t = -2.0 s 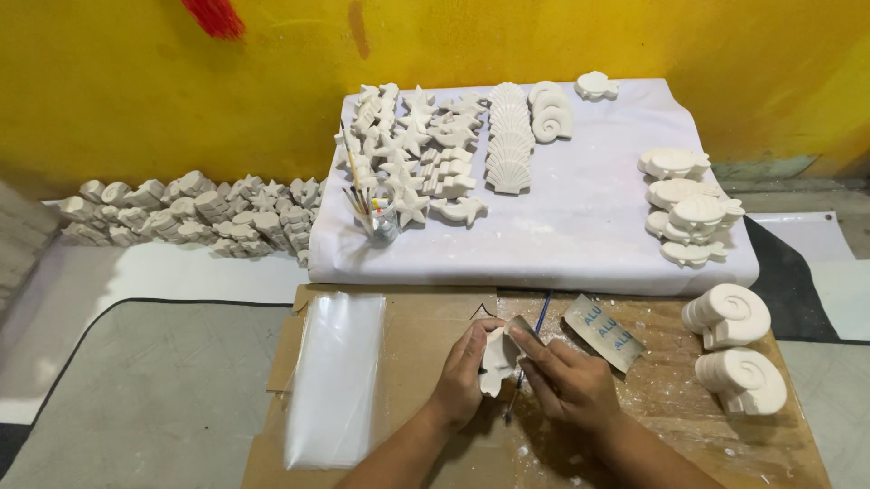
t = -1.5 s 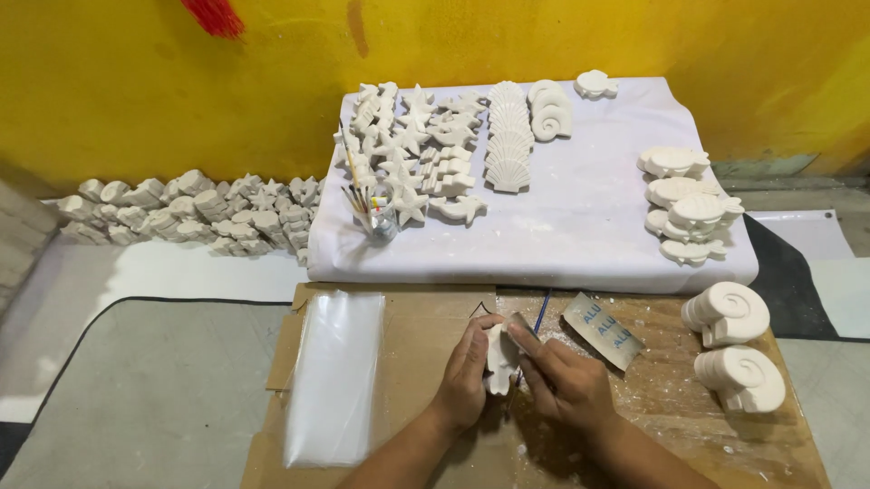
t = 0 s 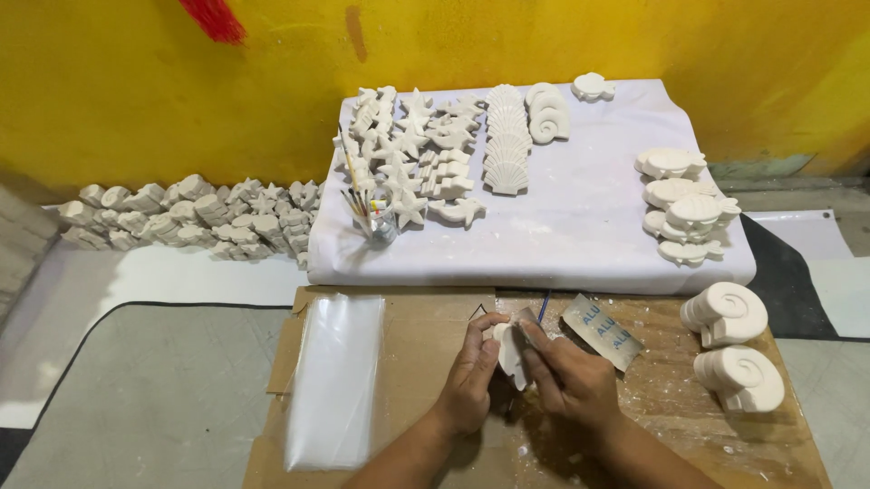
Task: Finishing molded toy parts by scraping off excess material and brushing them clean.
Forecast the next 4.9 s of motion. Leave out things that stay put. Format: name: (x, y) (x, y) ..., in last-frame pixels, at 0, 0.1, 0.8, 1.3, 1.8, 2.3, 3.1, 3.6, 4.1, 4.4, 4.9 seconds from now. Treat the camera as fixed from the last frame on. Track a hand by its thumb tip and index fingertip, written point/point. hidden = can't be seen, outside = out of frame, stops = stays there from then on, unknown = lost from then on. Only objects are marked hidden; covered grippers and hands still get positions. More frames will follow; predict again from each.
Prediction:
white plaster fish figure: (510, 353) (514, 355) (502, 337) (498, 335) (510, 342) (502, 343) (503, 344) (511, 340) stops
small folded sandpaper piece: (526, 325) (536, 331) (515, 336) (508, 339) (500, 346) (508, 330) (508, 330) (496, 341) stops
left hand: (495, 343)/(510, 323) (496, 344)/(511, 323) (481, 325)/(516, 313) (474, 322)/(508, 317) (477, 324)/(518, 320) (476, 326)/(514, 314) (481, 328)/(519, 323) (485, 328)/(516, 317) (487, 328)/(518, 317) (481, 325)/(518, 319) (479, 327)/(519, 321)
right hand: (529, 358)/(528, 327) (537, 355)/(537, 320) (528, 365)/(530, 335) (515, 368)/(514, 343) (513, 371)/(508, 344) (522, 359)/(516, 331) (521, 359)/(513, 330) (509, 373)/(500, 346) (509, 375)/(499, 344) (506, 378)/(497, 350) (512, 369)/(507, 343)

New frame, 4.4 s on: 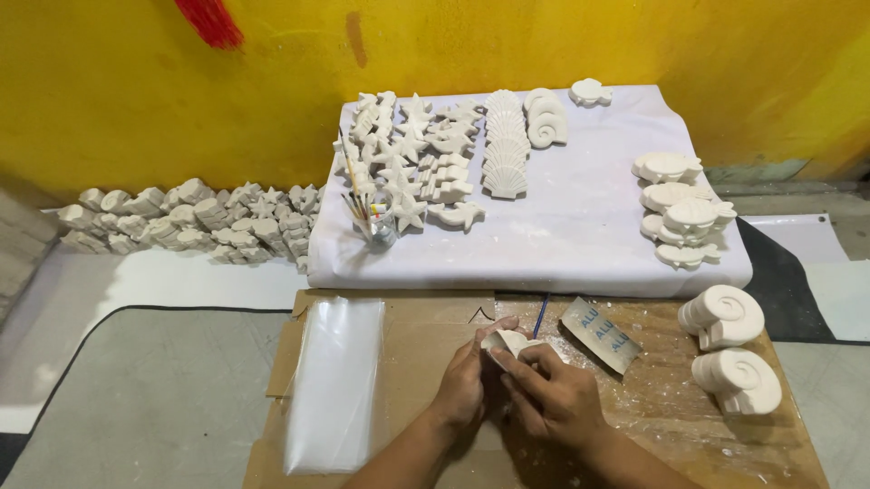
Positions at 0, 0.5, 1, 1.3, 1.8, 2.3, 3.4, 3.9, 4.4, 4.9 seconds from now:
small folded sandpaper piece: (495, 345) (500, 341) (508, 332) (507, 334) (501, 336) (497, 347) (514, 332) (515, 332) (518, 328) (508, 338)
left hand: (480, 326)/(517, 321) (478, 329)/(518, 323) (480, 329)/(515, 334) (478, 329)/(516, 325) (474, 326)/(511, 319) (478, 325)/(511, 321) (488, 336)/(517, 309) stops
right hand: (505, 379)/(496, 352) (511, 370)/(506, 345) (522, 357)/(513, 331) (520, 361)/(514, 331) (518, 364)/(508, 337) (507, 380)/(496, 351) (521, 356)/(517, 325) (519, 360)/(513, 333) (527, 348)/(524, 324) (515, 363)/(511, 338)

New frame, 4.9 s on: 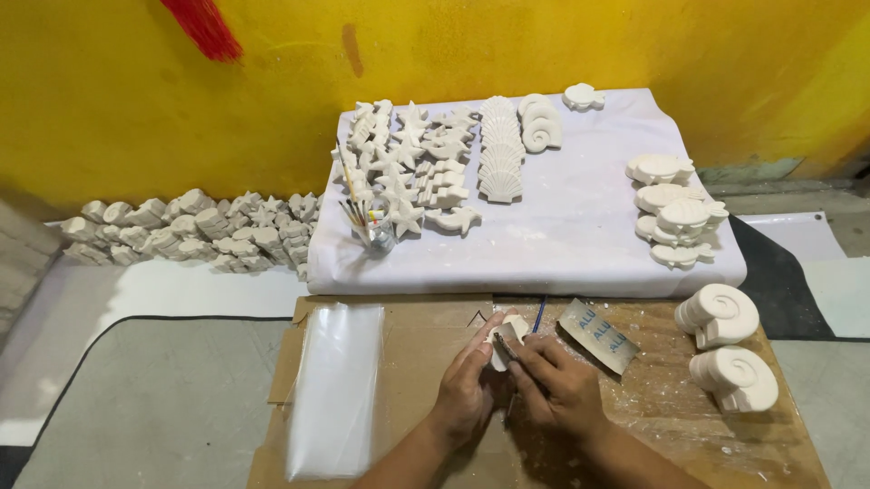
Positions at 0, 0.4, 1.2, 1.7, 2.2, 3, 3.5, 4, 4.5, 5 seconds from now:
small folded sandpaper piece: (506, 341) (515, 332) (509, 343) (530, 327) (511, 336) (515, 335) (521, 328) (512, 343) (527, 322) (520, 331)
right hand: (513, 366)/(508, 340) (524, 353)/(523, 327) (514, 369)/(511, 345) (535, 346)/(532, 326) (521, 362)/(517, 340) (518, 363)/(515, 339) (531, 348)/(525, 328) (517, 370)/(511, 346) (534, 344)/(532, 319) (528, 351)/(526, 323)

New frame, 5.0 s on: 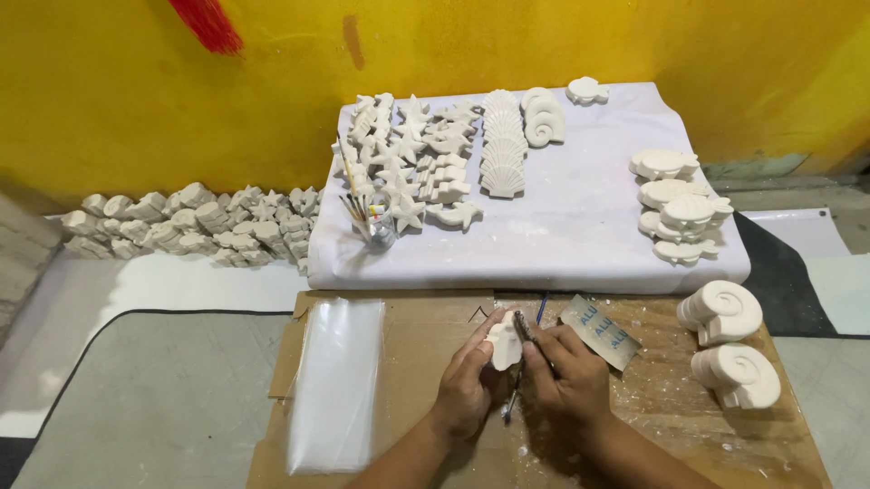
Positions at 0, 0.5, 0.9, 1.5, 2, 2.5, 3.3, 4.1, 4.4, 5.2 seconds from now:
small folded sandpaper piece: (521, 327) (518, 334) (531, 319) (519, 330) (521, 325) (507, 341) (518, 330) (522, 323) (544, 310) (515, 325)
left hand: (490, 344)/(506, 310) (486, 342)/(506, 310) (488, 344)/(505, 309) (484, 341)/(506, 310) (483, 343)/(504, 309) (479, 341)/(502, 308) (476, 341)/(503, 308) (478, 339)/(501, 308) (480, 340)/(503, 310) (477, 332)/(497, 305)
right hand: (529, 348)/(527, 320) (525, 355)/(522, 336) (536, 341)/(534, 320) (526, 353)/(526, 328) (530, 344)/(529, 322) (515, 367)/(511, 341) (526, 356)/(524, 325) (531, 342)/(531, 324) (545, 334)/(541, 316) (524, 351)/(521, 330)

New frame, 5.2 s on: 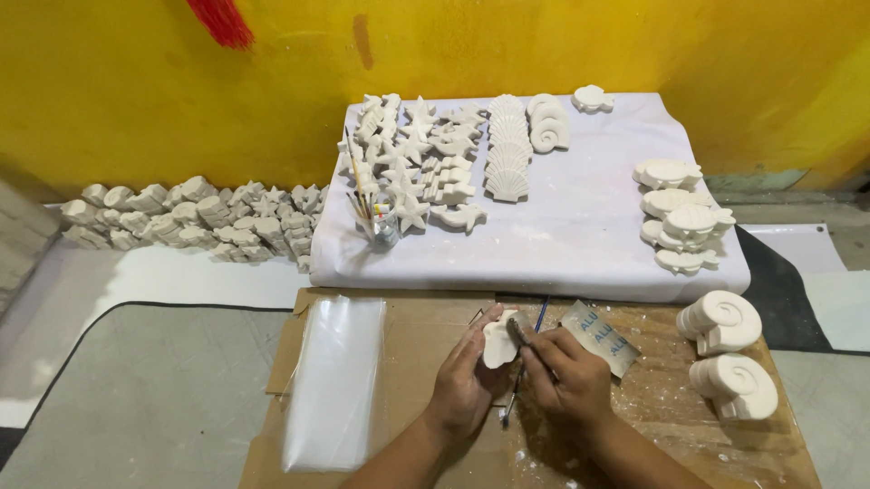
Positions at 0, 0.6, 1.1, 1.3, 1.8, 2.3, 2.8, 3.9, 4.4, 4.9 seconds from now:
small folded sandpaper piece: (518, 327) (514, 332) (507, 343) (523, 326) (587, 308) (582, 322) stops
thin blue paintbrush: (523, 363) (523, 363) (523, 363) (523, 363) (523, 363) (536, 362) (539, 360) (615, 363) (639, 382) (647, 370)
left hand: (479, 333)/(500, 307) (479, 335)/(498, 307) (483, 338)/(499, 307) (487, 339)/(507, 310) (464, 323)/(493, 305) (469, 333)/(477, 298) (511, 352)/(482, 300) (519, 365)/(494, 312) (517, 366)/(497, 315) (523, 371)/(506, 317)
right hand: (526, 353)/(523, 332) (523, 354)/(520, 331) (511, 370)/(507, 344) (529, 345)/(527, 327) (590, 337)/(602, 318) (524, 355)/(545, 372) (531, 361)/(552, 373) (578, 356)/(565, 349) (578, 364)/(565, 357) (589, 347)/(573, 351)

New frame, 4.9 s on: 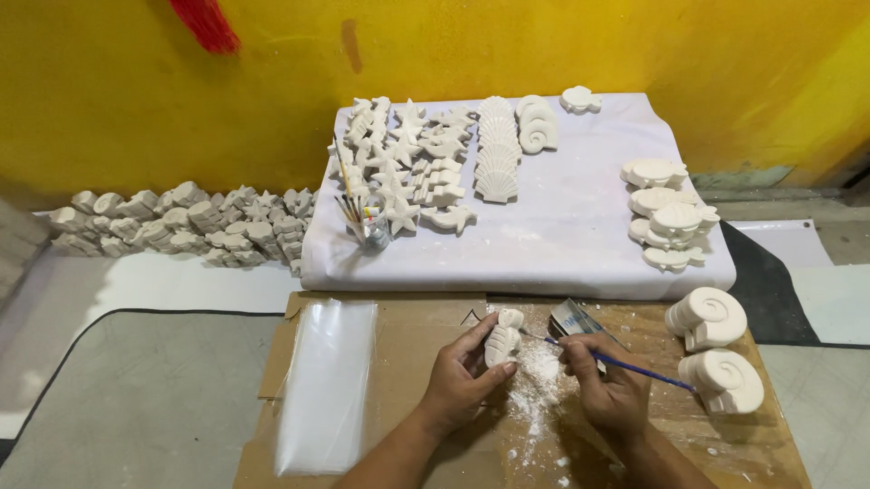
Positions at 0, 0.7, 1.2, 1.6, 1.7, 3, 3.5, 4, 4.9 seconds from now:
thin blue paintbrush: (605, 359) (606, 368) (611, 372) (615, 376) (612, 376) (612, 380) (612, 386) (611, 387) (603, 393)
right hand: (577, 344)/(562, 348) (585, 361)/(566, 370) (584, 356)/(564, 359) (582, 360)/(562, 364) (579, 364)/(560, 367) (580, 365)/(560, 376) (578, 363)/(562, 372) (576, 361)/(562, 357) (569, 360)/(557, 357)

